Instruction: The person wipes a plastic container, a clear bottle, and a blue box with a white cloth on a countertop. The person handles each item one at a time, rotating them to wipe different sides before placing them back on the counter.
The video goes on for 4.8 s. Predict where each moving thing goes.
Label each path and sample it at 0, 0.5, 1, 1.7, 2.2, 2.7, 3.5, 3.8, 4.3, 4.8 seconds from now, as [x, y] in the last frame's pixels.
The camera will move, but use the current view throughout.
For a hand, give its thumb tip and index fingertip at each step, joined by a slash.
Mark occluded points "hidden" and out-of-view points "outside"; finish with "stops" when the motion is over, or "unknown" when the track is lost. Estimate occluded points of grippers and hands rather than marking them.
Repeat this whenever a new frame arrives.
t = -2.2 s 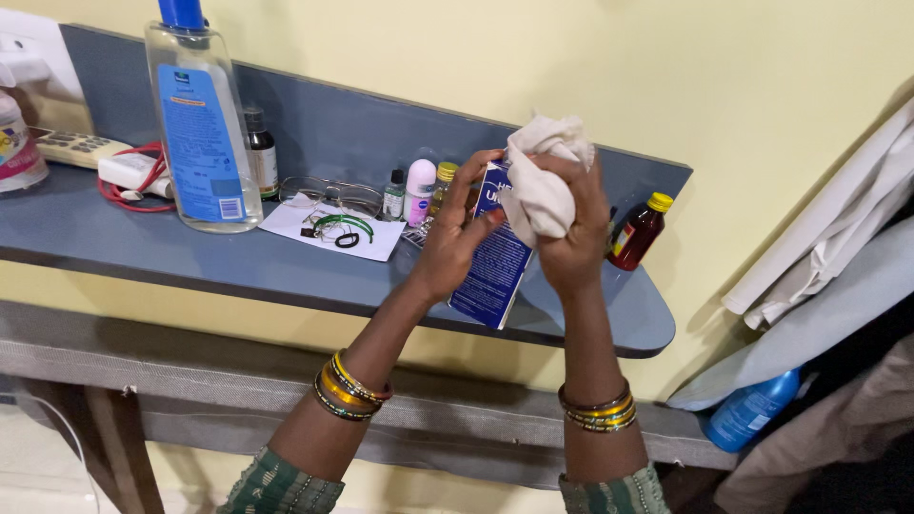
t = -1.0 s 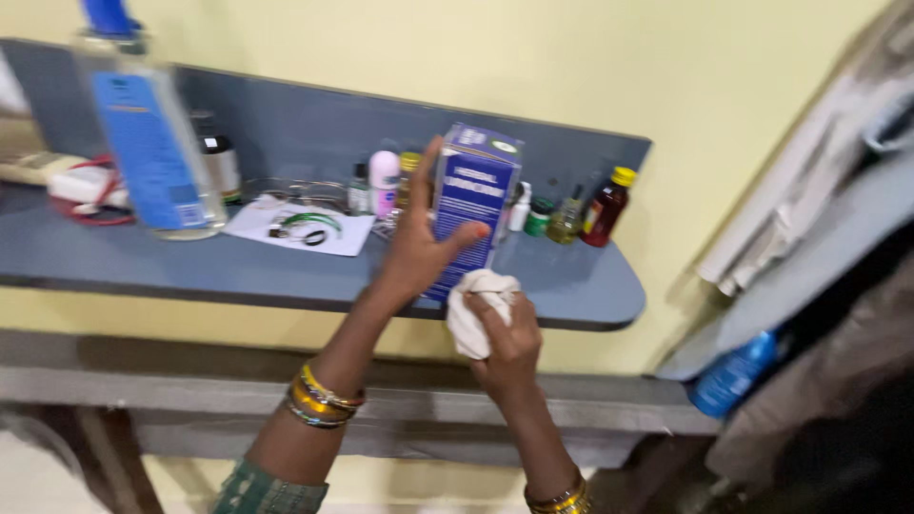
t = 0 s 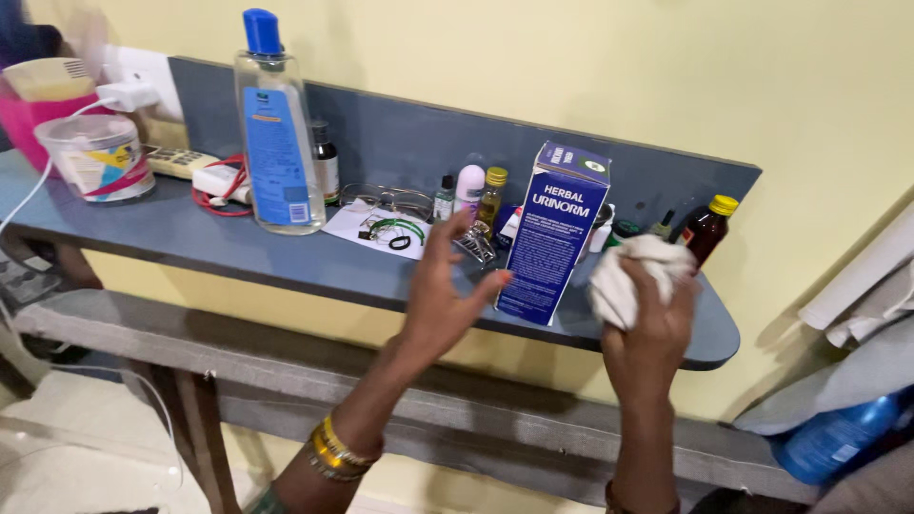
white cloth: [633, 278] [621, 302] [621, 302] [621, 302] [621, 302] [621, 302] [621, 302] [621, 302] [621, 302] [606, 292]
clear bottle with blue cap and label: [277, 131] [277, 131] [284, 121] [146, 98] [119, 100] [127, 86] [162, 104] [157, 108] [195, 143] [195, 143]
left hand: [507, 278]/[464, 210] [286, 188]/[202, 145] [312, 183]/[252, 129] [226, 168]/[110, 100] [184, 170]/[82, 110] [195, 167]/[98, 106] [200, 178]/[109, 122] [197, 166]/[100, 123] [308, 220]/[242, 178] [597, 195]/[571, 143]
right hand: [602, 302]/[623, 260] [511, 315]/[511, 278] [307, 220]/[336, 159] [237, 202]/[236, 135] [198, 202]/[182, 147] [194, 221]/[195, 155] [199, 225]/[210, 156] [204, 244]/[202, 167] [325, 409]/[310, 381] [581, 309]/[596, 291]

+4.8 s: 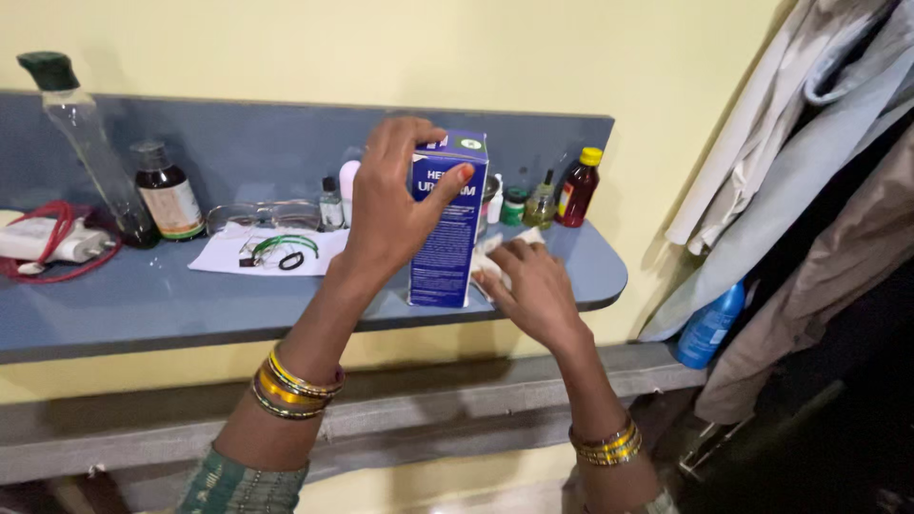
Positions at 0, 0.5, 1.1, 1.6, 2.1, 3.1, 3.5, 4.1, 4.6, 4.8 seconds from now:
blue Herbal Urinorm box: [446, 218] [443, 235] [442, 221] [454, 212] [451, 209] [289, 182] [83, 205] [84, 208] [150, 226] [150, 226]
white cloth: [503, 257] [412, 141] [474, 154] [484, 287] [459, 291] [459, 296] [460, 295] [476, 276] [488, 280] [484, 269]
left hand: [470, 169]/[433, 122] [457, 185]/[413, 135] [462, 186]/[426, 143] [460, 175]/[435, 147] [456, 181]/[429, 145] [355, 209]/[218, 112] [156, 198]/outside [129, 226]/[55, 223] [514, 327]/[516, 273] [504, 308]/[501, 268]
right hand: [484, 279]/[494, 258] [408, 154]/[414, 107] [471, 186]/[490, 150] [474, 306]/[491, 273] [443, 327]/[445, 281] [456, 320]/[459, 288] [456, 316]/[461, 285] [453, 307]/[469, 270] [513, 223]/[511, 208] [511, 223]/[509, 192]

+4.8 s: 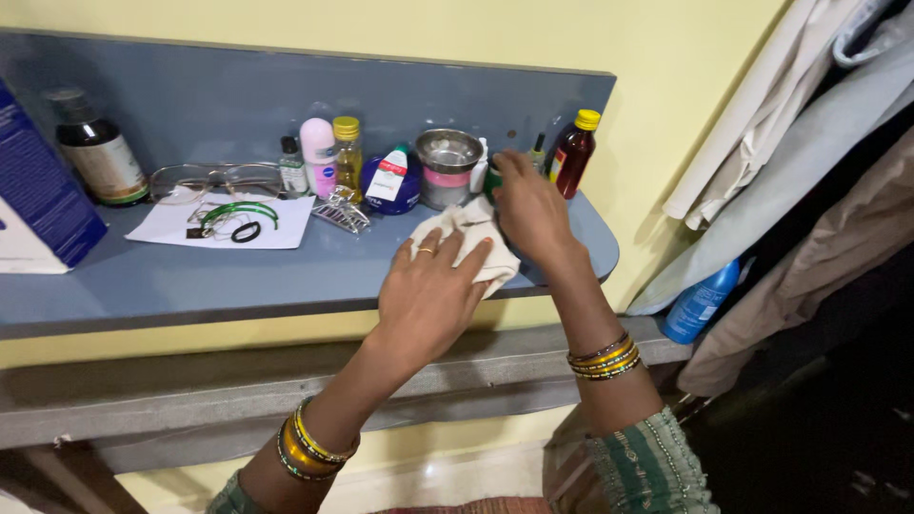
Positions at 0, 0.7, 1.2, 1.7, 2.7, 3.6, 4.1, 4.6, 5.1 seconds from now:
white cloth: [467, 243] [482, 221] [475, 222] stops
small green plastic jar: [493, 180] [500, 195] [504, 193] [508, 216] [490, 230] [486, 221] [486, 227] [494, 235] [483, 231]
dark green jar lid: [505, 167] [514, 178] [520, 187] [527, 207] [515, 222] [514, 206] [507, 206] [499, 206] [492, 205]
left hand: [489, 283]/[487, 240] [492, 260]/[479, 239] [521, 246]/[510, 209] [508, 237]/[497, 205] [491, 249]/[483, 216] [512, 228]/[488, 203] [493, 237]/[489, 204] [484, 245]/[491, 200] [492, 233]/[484, 201]
right hand: [500, 191]/[498, 156] [499, 205]/[513, 172] [501, 185]/[524, 171] [500, 191]/[523, 200] [503, 242]/[496, 215] [516, 219]/[524, 198] [523, 227]/[523, 205] [487, 282]/[503, 242] [555, 233]/[532, 222]

